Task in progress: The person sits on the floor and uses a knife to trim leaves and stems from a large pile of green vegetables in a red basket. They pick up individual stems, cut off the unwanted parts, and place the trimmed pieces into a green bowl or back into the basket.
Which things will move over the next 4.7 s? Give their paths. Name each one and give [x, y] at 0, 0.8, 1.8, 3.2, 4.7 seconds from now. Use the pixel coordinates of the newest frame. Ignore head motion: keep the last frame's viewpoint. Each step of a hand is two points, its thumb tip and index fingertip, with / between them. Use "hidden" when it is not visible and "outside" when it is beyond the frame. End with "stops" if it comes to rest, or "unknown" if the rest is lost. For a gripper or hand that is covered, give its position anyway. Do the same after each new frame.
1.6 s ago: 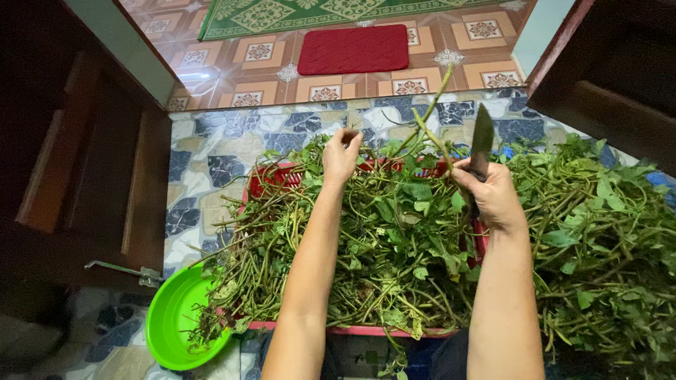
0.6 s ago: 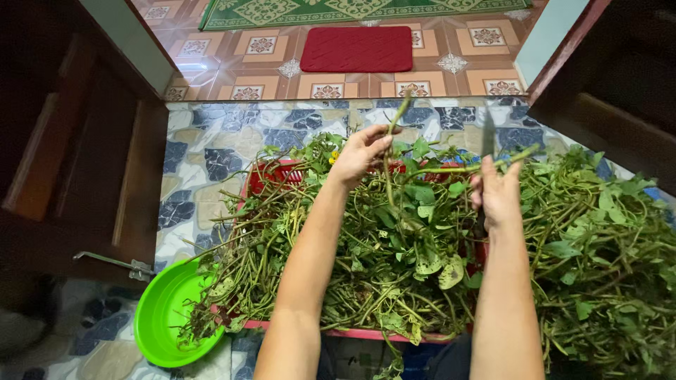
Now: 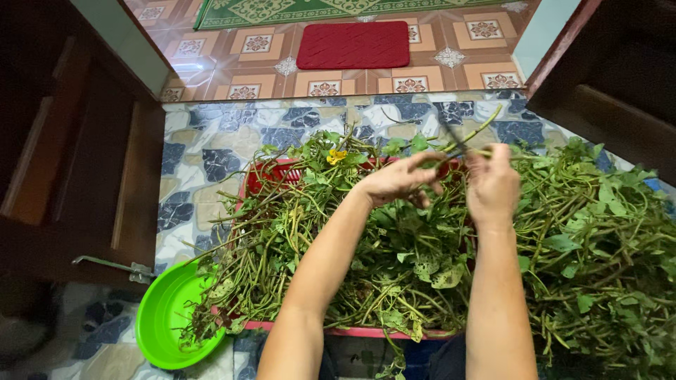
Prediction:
black-handled knife: [458, 145] [433, 161] [431, 167] [462, 177] [564, 162]
branching leafy vine: [438, 160] [421, 161] [427, 162] [420, 164] [406, 169]
thick cut green stem: [481, 154] [495, 167] [620, 266] stops
left hand: [429, 175]/[438, 162] [420, 155]/[432, 154] [432, 175]/[435, 177] [420, 172]/[429, 176] [400, 184]/[398, 168]
right hand: [473, 150]/[483, 155] [447, 169]/[462, 154] [443, 173]/[443, 162] [462, 167]/[457, 173] [581, 159]/[578, 145]

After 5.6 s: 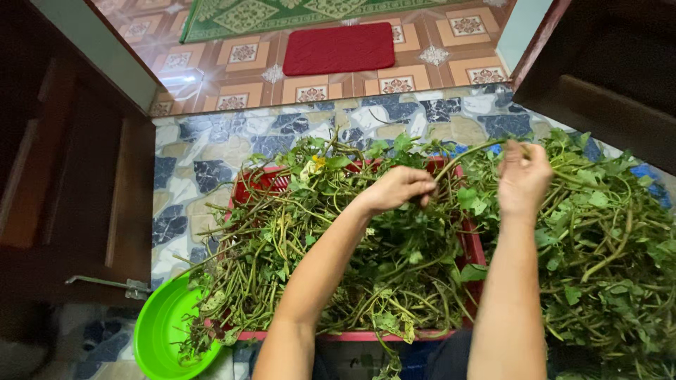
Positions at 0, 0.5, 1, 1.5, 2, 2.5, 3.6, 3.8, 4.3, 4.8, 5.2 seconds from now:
black-handled knife: [513, 156] [547, 43] [451, 116] [377, 173] [400, 156] [522, 104] [474, 143] [413, 143] [421, 145] [443, 133] [422, 136]
branching leafy vine: [438, 177] [473, 96] [400, 142] [386, 172] [396, 163] [367, 136] [353, 132] hidden hidden hidden hidden
thin leafy vine shoot: hidden hidden hidden hidden hidden hidden hidden [374, 154] [397, 145] [405, 139] [394, 134]
left hand: [433, 186]/[431, 195] [470, 98]/[465, 106] [396, 148]/[402, 153] [385, 164]/[391, 175] [387, 162]/[391, 165] [369, 140]/[370, 131] [348, 130]/[352, 132] [365, 144]/[369, 144] [381, 173]/[382, 166] [377, 178]/[384, 151] [375, 149]/[375, 151]
right hand: [509, 138]/[507, 149] [550, 45]/[547, 69] [480, 129]/[495, 102] [387, 177]/[391, 156] [409, 171]/[404, 164] [511, 136]/[560, 134] [473, 135]/[466, 119] [419, 157]/[420, 125] [423, 147]/[418, 132] [446, 138]/[439, 130] [424, 148]/[454, 109]

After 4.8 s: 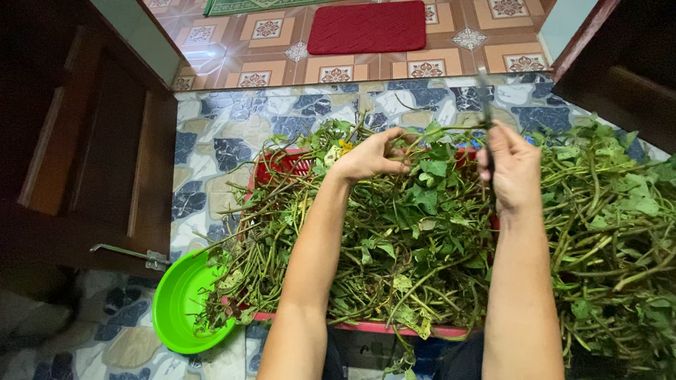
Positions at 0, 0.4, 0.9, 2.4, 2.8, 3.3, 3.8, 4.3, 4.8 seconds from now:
black-handled knife: [488, 125] [465, 128] [446, 147] [463, 152] [463, 149] [631, 101] [540, 138] [526, 142] [443, 144]
thin leafy vine shoot: [444, 130] [430, 122] [435, 140] [436, 138] [442, 140] [592, 134] hidden hidden hidden
long curved green vine: hidden hidden hidden hidden hidden hidden [407, 162] [396, 122] [412, 127]
left hand: [408, 170]/[417, 141] [408, 138]/[407, 141] [420, 152]/[429, 146] [411, 153]/[415, 161] [412, 147]/[423, 153] [410, 136]/[413, 132] [402, 174]/[400, 166] [374, 136]/[369, 134] [400, 149]/[399, 142]
right hand: [491, 131]/[483, 122] [465, 141]/[504, 99] [445, 156]/[444, 146] [452, 158]/[481, 120] [459, 154]/[458, 154] [590, 136]/[644, 140] [546, 134]/[532, 137] [538, 130]/[520, 134] [448, 162]/[457, 115]

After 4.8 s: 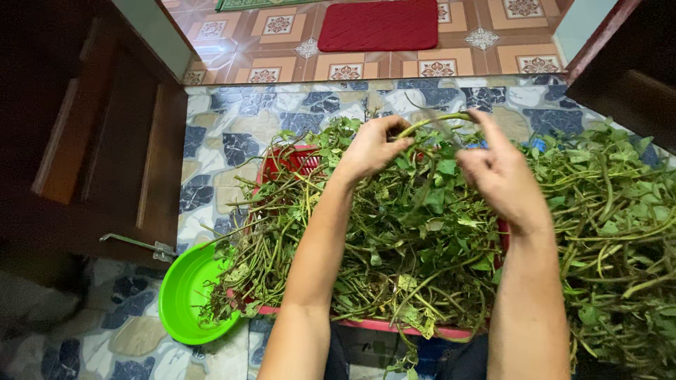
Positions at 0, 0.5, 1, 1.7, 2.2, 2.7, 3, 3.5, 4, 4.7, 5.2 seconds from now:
black-handled knife: [454, 140] [433, 152] [475, 137] [487, 125] [459, 145] [446, 134] [469, 153] [495, 143] [461, 137] [441, 148] [433, 158]
long curved green vine: [423, 123] [435, 129] [436, 133] [448, 141] [440, 139] [433, 139] [445, 128] [482, 114] [490, 133] [490, 125] [506, 151]
left hand: [410, 145]/[409, 138] [421, 146]/[426, 146] [432, 150]/[428, 137] [440, 157]/[436, 146] [437, 147]/[434, 136] [433, 144]/[433, 138] [426, 140]/[425, 137] [419, 140]/[426, 137] [436, 147]/[442, 149] [426, 152]/[431, 157] [430, 159]/[437, 158]
right hand: [460, 159]/[470, 111] [441, 167]/[455, 117] [475, 146]/[482, 111] [495, 138]/[507, 108] [463, 154]/[469, 115] [456, 145]/[455, 125] [474, 145]/[460, 151] [500, 128]/[482, 145] [457, 149]/[464, 121] [444, 158]/[457, 119] [441, 169]/[459, 123]

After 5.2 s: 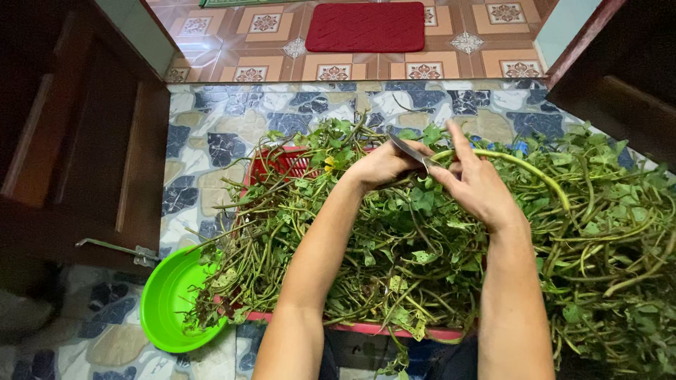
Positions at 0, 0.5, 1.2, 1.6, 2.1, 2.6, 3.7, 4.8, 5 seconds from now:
black-handled knife: [426, 161] [455, 149] [447, 163] [410, 154] [448, 168] [547, 170] [451, 180] [438, 170] [436, 169]
long curved green vine: [496, 155] [524, 170] hidden hidden hidden hidden hidden hidden hidden
short leafy green stem: hidden hidden [400, 131] [391, 130] [440, 133] hidden hidden hidden hidden
brownish forked vine stem: hidden hidden hidden hidden hidden [419, 214] [409, 176] [439, 158] [429, 163]
left hand: [422, 162]/[429, 162] [427, 182]/[429, 179] [391, 124]/[400, 123] [373, 114]/[379, 115] [439, 145]/[441, 144] [417, 215]/[419, 211] [389, 178]/[391, 167] [429, 170]/[427, 160] [426, 175]/[426, 166]
right hand: [433, 172]/[451, 127] [462, 161]/[474, 153] [449, 165]/[439, 143] [429, 174]/[416, 158] [444, 177]/[444, 169] [546, 162]/[539, 163] [447, 190]/[448, 163] [517, 167]/[546, 140] [444, 178]/[457, 144]

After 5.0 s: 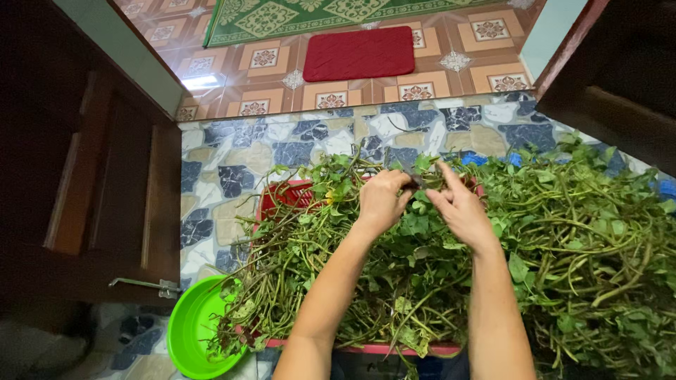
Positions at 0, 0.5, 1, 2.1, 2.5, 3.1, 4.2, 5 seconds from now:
black-handled knife: [420, 185] [465, 182] [410, 184] [412, 208] [410, 208] [411, 197] [400, 192] [413, 192]
brownish forked vine stem: [414, 179] [385, 178] [387, 167] [366, 158] [365, 157] [336, 153] [360, 156] [367, 160]
left hand: [412, 191]/[412, 182] [385, 171]/[388, 171] [383, 168]/[390, 168] [361, 158]/[365, 154] [360, 157]/[366, 152] [332, 154]/[334, 148] [354, 156]/[361, 151] [363, 159]/[368, 156]
right hand: [429, 193]/[438, 160] [462, 178]/[459, 180] [422, 200]/[411, 183] [417, 196]/[403, 201] [414, 197]/[397, 189] [411, 199]/[407, 191] stops

